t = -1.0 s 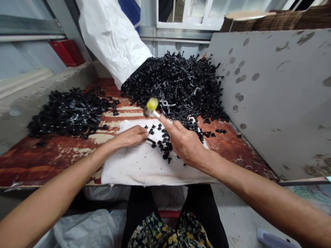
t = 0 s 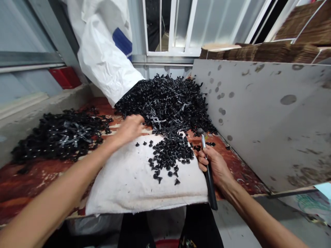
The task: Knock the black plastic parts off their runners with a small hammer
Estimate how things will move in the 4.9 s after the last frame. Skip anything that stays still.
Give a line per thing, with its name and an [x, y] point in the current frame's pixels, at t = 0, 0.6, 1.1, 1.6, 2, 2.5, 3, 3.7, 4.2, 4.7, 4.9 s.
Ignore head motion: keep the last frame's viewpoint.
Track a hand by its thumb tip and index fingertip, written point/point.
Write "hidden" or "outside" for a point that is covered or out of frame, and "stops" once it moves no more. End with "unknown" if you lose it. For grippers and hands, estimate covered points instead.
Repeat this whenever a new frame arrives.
small hammer with yellow tip and black handle: [207, 165] [211, 169] [203, 164] [191, 180] [170, 177] [186, 177] [185, 172] [185, 171] [185, 171] [161, 148] [155, 143]
black branched plastic runner: hidden [167, 123] [174, 118] [170, 160] [147, 170] [126, 152] [131, 150] stops
left hand: [141, 124]/[142, 123] [164, 123]/[165, 122] [173, 120]/[178, 120] [170, 166]/[172, 165] [154, 169]/[152, 176] [130, 148]/[126, 155] [132, 145]/[131, 151] [133, 145]/[131, 150] [132, 145]/[130, 148] [133, 148]/[128, 148] [133, 148]/[127, 148]
right hand: [200, 149]/[205, 151] [202, 149]/[204, 153] [202, 136]/[199, 146] [169, 171]/[179, 170] [155, 178]/[161, 178] [174, 163]/[178, 172] [175, 162]/[179, 171] [175, 161]/[179, 170] [176, 162]/[177, 167] [160, 146]/[149, 135] [155, 144]/[144, 133]

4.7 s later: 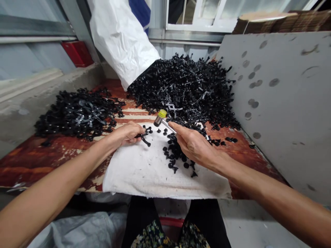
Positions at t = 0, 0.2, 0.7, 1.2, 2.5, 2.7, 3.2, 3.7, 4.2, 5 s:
small hammer with yellow tip and black handle: [179, 136] [171, 130] [172, 127] [171, 131] [199, 143] [205, 152] [205, 154] [205, 154] [182, 133] [178, 134]
black branched plastic runner: [144, 136] [144, 136] [144, 137] [143, 137] [149, 130] stops
left hand: [147, 133]/[142, 132] [146, 133]/[141, 133] [145, 133]/[141, 134] [147, 133]/[142, 136] [155, 127]/[151, 126] [155, 127]/[153, 127] [156, 128]/[152, 127] [156, 129]/[152, 126] [157, 129]/[153, 124] [154, 131]/[152, 127]
right hand: [179, 135]/[167, 121] [172, 132]/[160, 118] [172, 132]/[160, 116] [170, 131]/[161, 122] [186, 131]/[189, 137] [192, 139]/[195, 146] [192, 141]/[195, 146] [193, 141]/[196, 147] [184, 138]/[172, 123] [180, 136]/[168, 122]

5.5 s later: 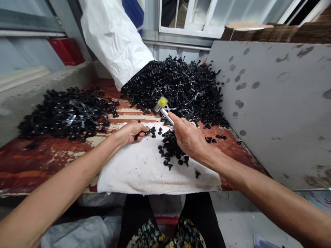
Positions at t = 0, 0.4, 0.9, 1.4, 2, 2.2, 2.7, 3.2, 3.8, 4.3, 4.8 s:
small hammer with yellow tip and black handle: [177, 128] [199, 151] [205, 157] [205, 158] [206, 157] [206, 157] [206, 157] [181, 133] [184, 131] [181, 143] [176, 149]
black branched plastic runner: [144, 133] [143, 129] [147, 137] [152, 137] [152, 137] [152, 137] [152, 138] [151, 138] [152, 139] [164, 140] [158, 133]
left hand: [149, 132]/[146, 127] [145, 128]/[144, 126] [155, 132]/[151, 135] [158, 132]/[150, 135] [158, 133]/[152, 136] [157, 133]/[152, 135] [157, 132]/[150, 134] [157, 131]/[151, 136] [156, 132]/[150, 136] [163, 138]/[164, 142] [158, 129]/[157, 133]
right hand: [177, 129]/[167, 115] [192, 137]/[187, 127] [200, 141]/[196, 133] [199, 141]/[196, 133] [199, 141]/[196, 132] [199, 141]/[196, 133] [199, 142]/[195, 133] [183, 137]/[171, 122] [185, 139]/[172, 122] [168, 134]/[169, 135] [167, 136]/[169, 139]

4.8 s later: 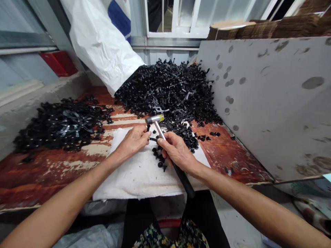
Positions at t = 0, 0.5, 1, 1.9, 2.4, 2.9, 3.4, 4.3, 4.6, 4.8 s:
small hammer with yellow tip and black handle: [169, 151] [197, 153] [196, 153] [180, 136] [175, 128] [175, 131] stops
right hand: [158, 139]/[161, 141] [187, 138]/[189, 142] [185, 139]/[187, 143] [179, 137]/[169, 126] [177, 134]/[164, 121] stops

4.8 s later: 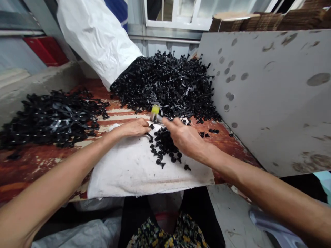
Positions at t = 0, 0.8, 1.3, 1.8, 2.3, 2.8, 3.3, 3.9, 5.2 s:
small hammer with yellow tip and black handle: [173, 129] [216, 162] [222, 165] stops
black branched plastic runner: [148, 132] [131, 140] [138, 148] [99, 116] hidden hidden hidden hidden hidden
left hand: [150, 130]/[143, 133] [121, 143]/[127, 142] [124, 151]/[139, 146] [85, 117]/[90, 120] [160, 117]/[163, 117] [162, 141]/[162, 142] [142, 149]/[145, 147] [144, 137]/[146, 136] [137, 164]/[142, 148]
right hand: [176, 130]/[163, 118] [209, 140]/[209, 142] [215, 143]/[216, 144] [216, 144]/[215, 143] [217, 143]/[217, 143] [217, 143]/[218, 144] [216, 145]/[217, 144] stops

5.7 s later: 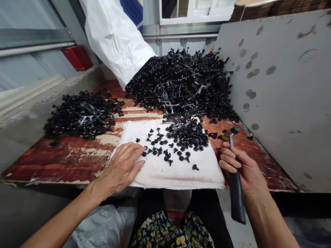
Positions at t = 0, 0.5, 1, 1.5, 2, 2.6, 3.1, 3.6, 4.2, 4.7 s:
left hand: [140, 161]/[146, 152] [150, 138]/[150, 144] [142, 133]/[143, 135] [152, 132]/[153, 135] [147, 128]/[151, 130] [159, 131]/[154, 134] [158, 122]/[156, 125] [157, 128]/[156, 130] [158, 128]/[159, 129] [151, 151]/[153, 154]

